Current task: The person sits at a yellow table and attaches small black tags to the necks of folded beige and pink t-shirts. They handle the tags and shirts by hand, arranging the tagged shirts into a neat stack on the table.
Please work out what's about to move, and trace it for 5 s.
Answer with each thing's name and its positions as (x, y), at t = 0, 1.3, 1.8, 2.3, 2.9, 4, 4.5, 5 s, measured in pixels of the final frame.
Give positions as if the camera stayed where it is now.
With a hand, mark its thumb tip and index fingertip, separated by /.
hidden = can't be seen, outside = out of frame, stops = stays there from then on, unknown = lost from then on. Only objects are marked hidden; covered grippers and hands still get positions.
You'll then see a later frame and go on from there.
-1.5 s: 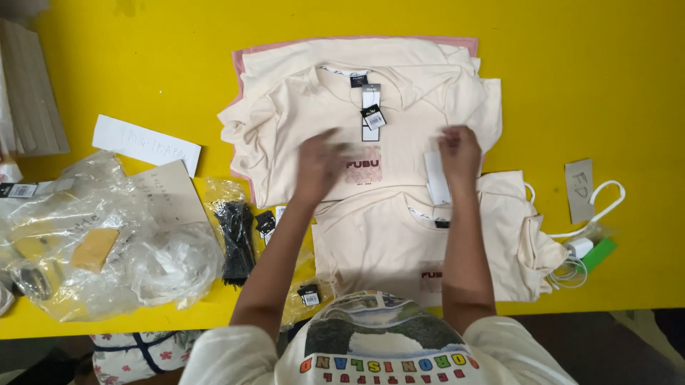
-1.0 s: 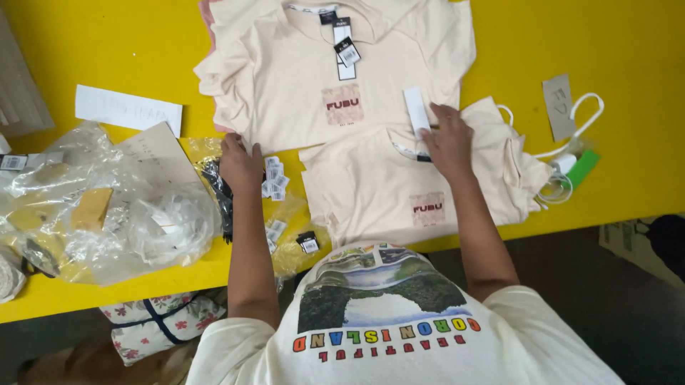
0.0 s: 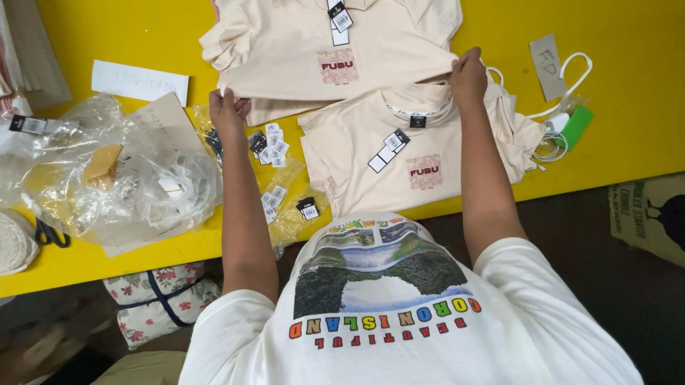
beige FUBU t-shirt: (336, 45) (337, 50) (335, 39) (406, 35) (429, 155) (418, 153) stops
beige FUBU t-shirt: hidden hidden (313, 67) (313, 67) (313, 67) outside (362, 28) (380, 66)
left hand: (228, 90)/(230, 96) (244, 100)/(244, 110) (208, 47)/(222, 41) (211, 73)/(218, 26) (357, 209)/(345, 213) outside unknown
right hand: (463, 61)/(463, 62) (426, 82)/(444, 63) (466, 60)/(457, 59) (673, 2)/outside (563, 181)/(566, 181) (377, 75)/(399, 33) unknown

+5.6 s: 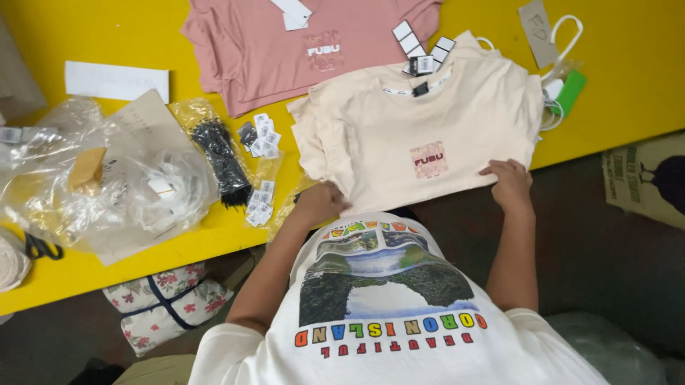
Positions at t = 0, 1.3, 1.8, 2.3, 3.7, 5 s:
beige FUBU t-shirt: (426, 134) (416, 97) (416, 97) (416, 97) hidden hidden
pink FUBU t-shirt: (319, 34) outside outside outside (414, 133) (414, 133)
pink FUBU t-shirt: hidden hidden hidden (325, 59) (315, 34) (432, 54)
left hand: (347, 203)/(339, 202) (258, 90)/(223, 78) (243, 99)/(238, 97) (210, 37)/(202, 37) (241, 110)/(221, 102) (279, 158)/(270, 156)
right hand: (506, 180)/(482, 173) (312, 48)/(307, 34) (389, 76)/(393, 43) (425, 0)/(422, 1) (405, 67)/(402, 63) (630, 63)/(614, 47)

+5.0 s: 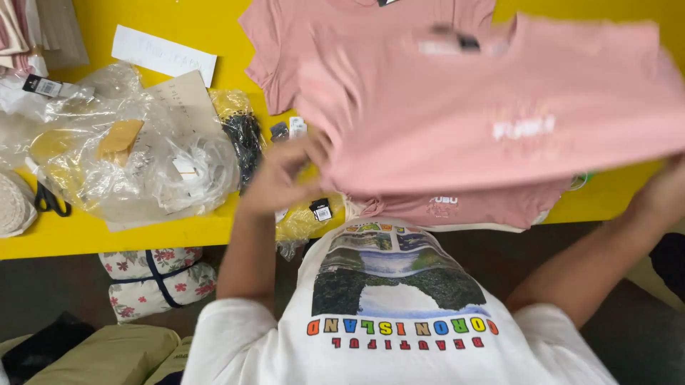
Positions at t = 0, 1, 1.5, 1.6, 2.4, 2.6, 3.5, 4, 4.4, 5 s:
pink FUBU t-shirt: (498, 107) (465, 179) (465, 179) (465, 179) hidden hidden hidden hidden hidden hidden
pink FUBU t-shirt: (321, 24) (365, 40) (423, 43) (423, 50) (458, 187) (461, 190) (455, 188) (451, 180) (398, 197) (369, 212)
stack of beige and pink t-shirts: (444, 209) (444, 209) (444, 209) (444, 209) (457, 177) (463, 186) (465, 187) (460, 183) (436, 183) (431, 193)
left hand: (335, 183)/(324, 178) (294, 83)/(268, 73) (409, 7)/outside (422, 24)/outside (381, 236)/(370, 214) (393, 215)/(377, 202) (449, 249)/(472, 216) (454, 226)/(461, 201) (439, 228)/(441, 206) (441, 210)/(436, 181)
right hand: (682, 153)/(668, 133) (373, 195)/(372, 169) (464, 66)/(427, 45) (505, 46)/(458, 38) (505, 224)/(501, 224) (496, 213)/(486, 211) (528, 213)/(533, 218) (534, 187)/(528, 177) (445, 224)/(454, 215) (485, 175)/(481, 171)

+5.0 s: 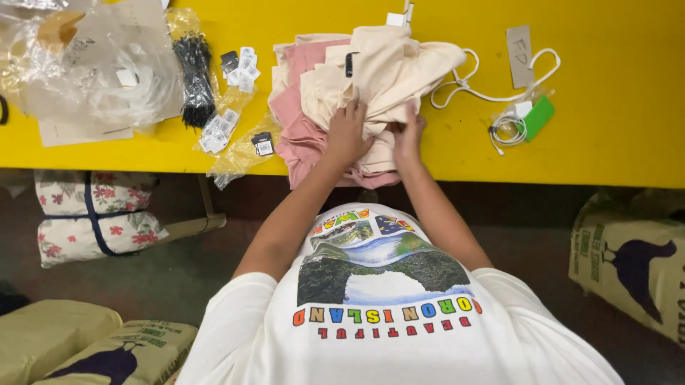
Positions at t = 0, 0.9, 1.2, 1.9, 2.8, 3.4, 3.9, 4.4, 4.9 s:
stack of beige and pink t-shirts: (355, 109) (343, 101) (356, 85) outside outside stops
left hand: (372, 141)/(366, 104) (331, 129)/(277, 102) (328, 100)/(309, 95) (284, 146)/(269, 132) outside outside outside outside unknown
right hand: (408, 95)/(413, 105) (371, 102)/(383, 101) (380, 83)/(386, 80) outside (254, 121)/(266, 103) (218, 109)/(231, 97) (211, 99)/(220, 87) (281, 151)/(293, 140) (279, 133)/(304, 129)

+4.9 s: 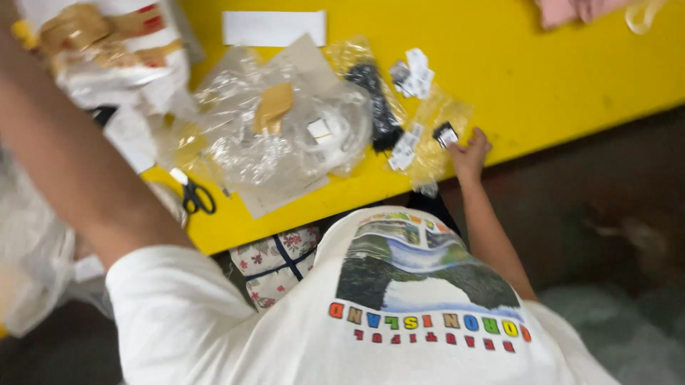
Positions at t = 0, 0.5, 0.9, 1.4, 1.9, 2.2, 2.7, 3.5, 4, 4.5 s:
small bundle of folded pink and beige t-shirts: (254, 41) (428, 46) (603, 51) (572, 102) (573, 91) (619, 61) (606, 61) (615, 66) (623, 64) (603, 77)
right hand: (452, 142)/(478, 127) (493, 120)/(476, 110) (627, 94)/(590, 81) (643, 53)/(639, 43) (606, 108)/(623, 74) (640, 67)/(630, 62) (610, 84)/(596, 81) (628, 101)/(632, 92) (592, 110)/(591, 96) (527, 151)/(519, 151)

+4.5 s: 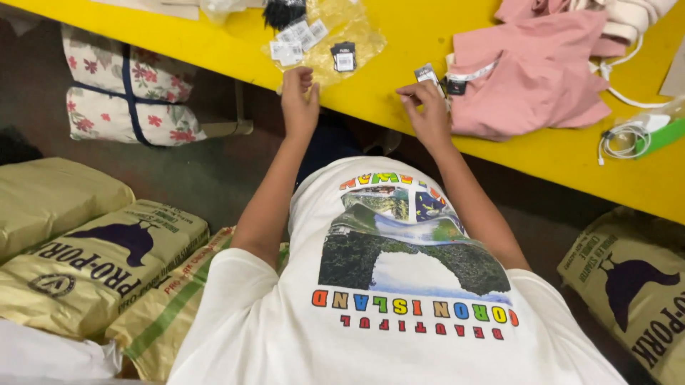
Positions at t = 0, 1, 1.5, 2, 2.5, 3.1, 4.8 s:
bunch of small black barcode tags: (344, 57) (343, 48) (347, 56) (366, 60) (333, 83) (336, 86) hidden
small clear plastic bag: (342, 51) (334, 32) (336, 31) (333, 21) outside stops
left hand: (317, 81)/(314, 69) (315, 63)/(325, 45) (329, 78)/(333, 47) (337, 72)/(344, 48) (341, 71)/(353, 82) (341, 83)/(344, 60) unknown
right hand: (404, 92)/(398, 87) (336, 54)/(349, 43) (340, 66)/(352, 47) (374, 70)/(369, 52) (318, 87)/(340, 41) (322, 88)/(323, 59) unknown

